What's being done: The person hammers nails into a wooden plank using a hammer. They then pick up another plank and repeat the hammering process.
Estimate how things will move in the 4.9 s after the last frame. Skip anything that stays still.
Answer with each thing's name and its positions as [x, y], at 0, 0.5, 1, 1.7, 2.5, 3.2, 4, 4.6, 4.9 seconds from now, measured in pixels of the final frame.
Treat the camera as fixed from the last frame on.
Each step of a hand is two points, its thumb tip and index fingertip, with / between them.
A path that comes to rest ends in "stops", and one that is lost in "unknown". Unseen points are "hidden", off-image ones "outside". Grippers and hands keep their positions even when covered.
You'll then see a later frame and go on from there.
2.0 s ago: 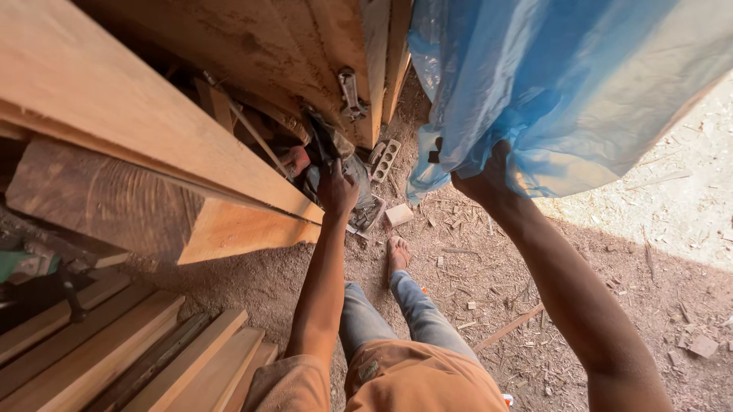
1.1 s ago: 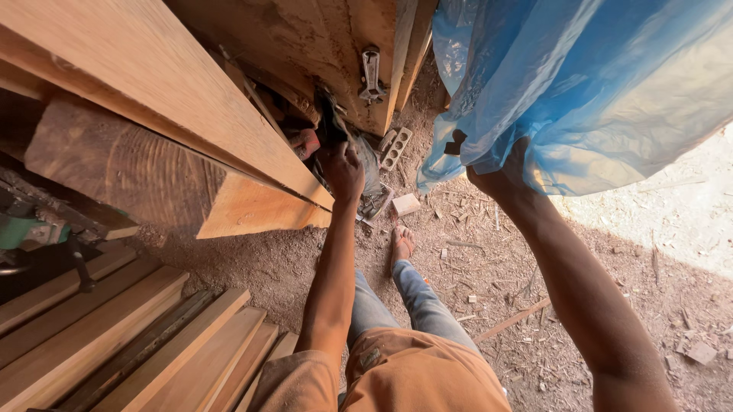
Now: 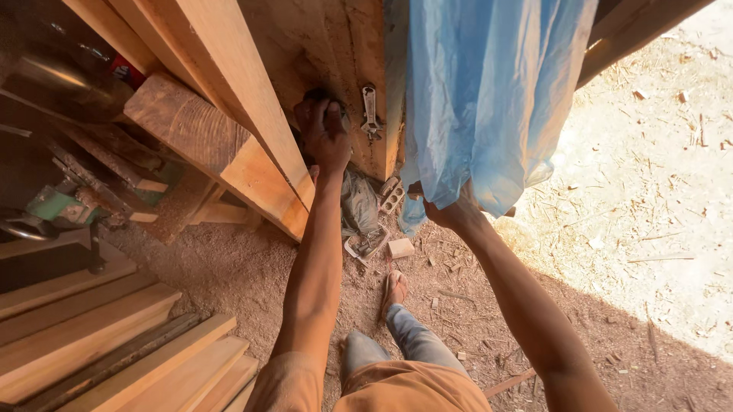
black plastic bag: [321, 109] [335, 186] [311, 303] outside outside outside outside outside outside
claw hammer with wooden handle: [417, 189] [391, 220] [381, 306] outside outside outside outside outside outside
left hand: [332, 107]/[331, 104] [350, 204]/[349, 200] [339, 348]/[337, 340] outside outside outside outside outside outside
right hand: [425, 188]/[415, 189] [388, 219]/[395, 219] [350, 292]/[355, 272] outside outside outside outside outside outside

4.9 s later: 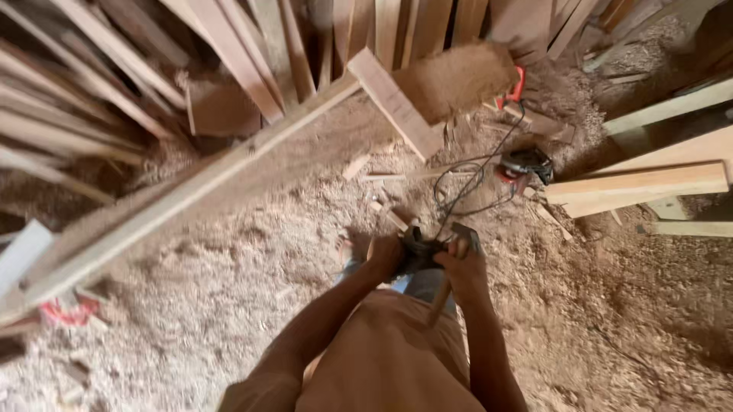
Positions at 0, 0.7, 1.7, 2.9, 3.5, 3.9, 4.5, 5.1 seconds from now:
black plastic bag: [419, 252] [490, 86] [487, 68] [471, 72] stops
claw hammer with wooden handle: [454, 265] [544, 94] [537, 49] [494, 106] [384, 118] [385, 118] [381, 100] [397, 62]
short pale wooden plank: [394, 103] [394, 103] [394, 103] [394, 103] [386, 104] [386, 102] [382, 93] [384, 101]
left hand: [404, 258]/[396, 252] [454, 80]/[454, 78] [460, 102]/[457, 96] [351, 76]/[350, 67] [357, 81]/[354, 74] [354, 69]/[350, 65] [353, 60]/[351, 55] [353, 72]/[349, 66]
right hand: [437, 259]/[448, 251] [519, 90]/[542, 83] [520, 45]/[535, 32] [477, 96]/[478, 100] [382, 122]/[388, 107] [385, 118]/[391, 112] [373, 101]/[383, 93] [372, 66]/[392, 65]

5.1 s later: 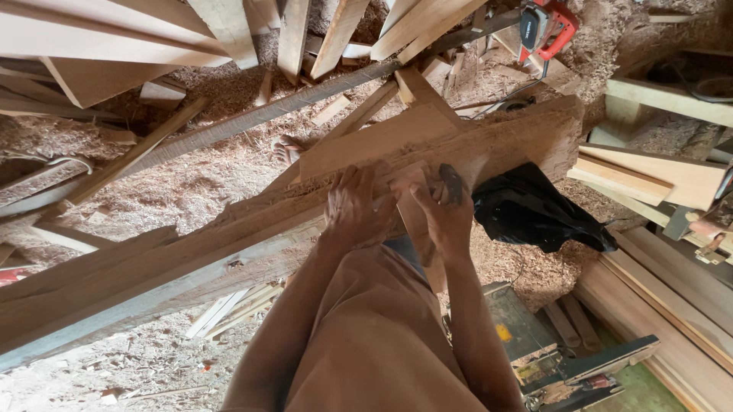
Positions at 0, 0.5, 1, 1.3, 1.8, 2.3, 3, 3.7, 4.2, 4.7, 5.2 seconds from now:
claw hammer with wooden handle: [450, 188] [447, 189] [447, 189] [447, 186] [446, 184] [447, 182] [449, 178] [449, 180] [448, 184] [444, 205] [467, 252]
short pale wooden plank: [419, 227] [417, 226] [416, 221] [417, 215] [419, 191] [420, 181] [421, 174] [426, 180] [445, 223] [438, 237] [450, 257]
small metal nail: hidden hidden [371, 175] [374, 176] [379, 177] [385, 179] [391, 173] hidden hidden hidden hidden
left hand: [388, 196]/[380, 172] [366, 172]/[366, 153] [390, 174]/[387, 165] [401, 174]/[402, 165] [408, 186]/[411, 170] [412, 178]/[406, 166] [406, 174]/[407, 161] [400, 172]/[407, 166] [418, 182]/[422, 180] [421, 186]/[423, 182] [420, 189]/[423, 183]
right hand: [415, 189]/[439, 170] [415, 188]/[428, 179] [415, 187]/[427, 181] [416, 185]/[428, 187] [418, 184]/[432, 173] [420, 181]/[432, 178] [420, 176]/[439, 185] [421, 177]/[436, 183] [429, 184]/[439, 175] [431, 206]/[442, 206] [457, 260]/[466, 241]

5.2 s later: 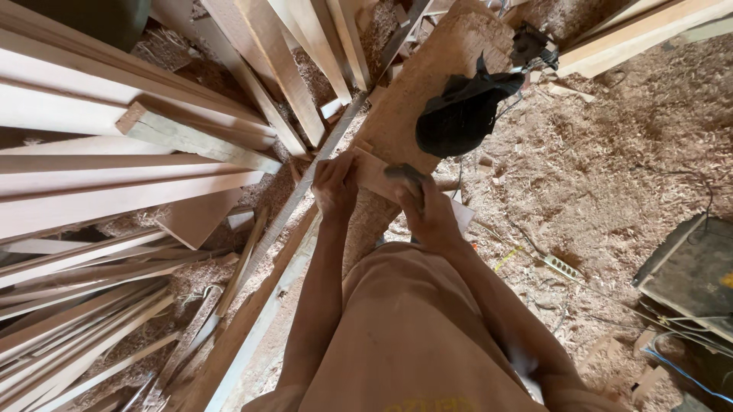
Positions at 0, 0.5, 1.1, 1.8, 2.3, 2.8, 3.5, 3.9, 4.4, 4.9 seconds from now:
claw hammer with wooden handle: [408, 181] [396, 178] [371, 169] [379, 176] [398, 156] [481, 166] [398, 127] [395, 154] [394, 163] [399, 160]
left hand: [355, 160]/[352, 154] [353, 161]/[351, 150] [353, 160]/[350, 153] [354, 159]/[351, 152] [343, 165]/[340, 152] [347, 163]/[346, 161] [352, 161]/[350, 157] [348, 169]/[347, 166] [354, 176]/[350, 175] [357, 181]/[339, 170]
right hand: [400, 193]/[403, 173] [398, 196]/[400, 170] [384, 188]/[378, 163] [387, 187]/[381, 167] [397, 181]/[407, 160] [442, 174]/[434, 157] [383, 147]/[384, 130] [403, 172]/[408, 153] [393, 182]/[401, 169] [394, 181]/[402, 177]

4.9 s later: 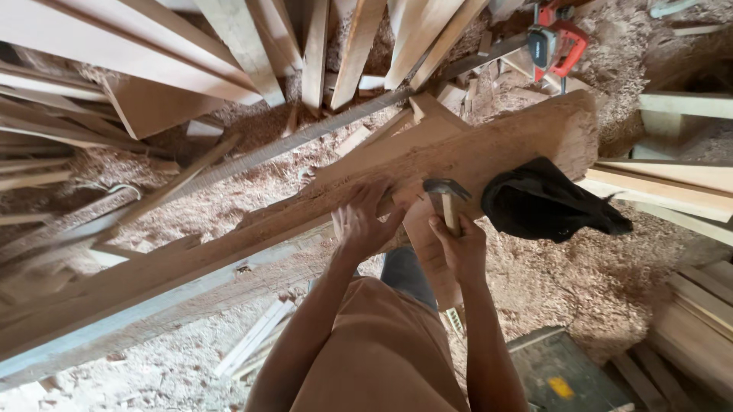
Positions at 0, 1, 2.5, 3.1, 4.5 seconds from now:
claw hammer with wooden handle: [448, 203] [448, 203] [464, 248] [451, 218] [464, 223]
left hand: [406, 205]/[390, 180] [404, 197]/[403, 187] [402, 195]/[410, 189] [403, 188]/[399, 183] [395, 188]/[395, 182]
right hand: [432, 220]/[438, 218] [433, 219]/[438, 218] [465, 264]/[465, 261] [459, 237]/[462, 222] [469, 247]/[472, 226]

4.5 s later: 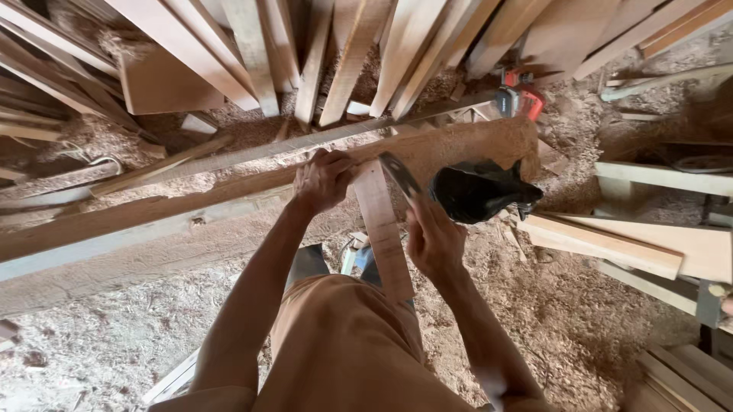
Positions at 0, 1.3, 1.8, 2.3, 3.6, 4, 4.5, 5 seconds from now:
black plastic bag: [478, 191] [478, 191] [490, 188] [473, 175] stops
claw hammer with wooden handle: [408, 187] [415, 222] [412, 232] [409, 241] [420, 221] [389, 205] [384, 202] [379, 196]
left hand: [359, 171]/[360, 169] [370, 176]/[375, 161] [455, 211]/[472, 200] [460, 195]/[456, 194] [359, 170]/[361, 167] stops
right hand: [411, 212]/[414, 189] [392, 235]/[407, 236] [397, 238]/[415, 228] [397, 240]/[408, 236] [403, 235]/[414, 238] [386, 239]/[399, 222] [384, 235]/[397, 213] [390, 233]/[396, 213]

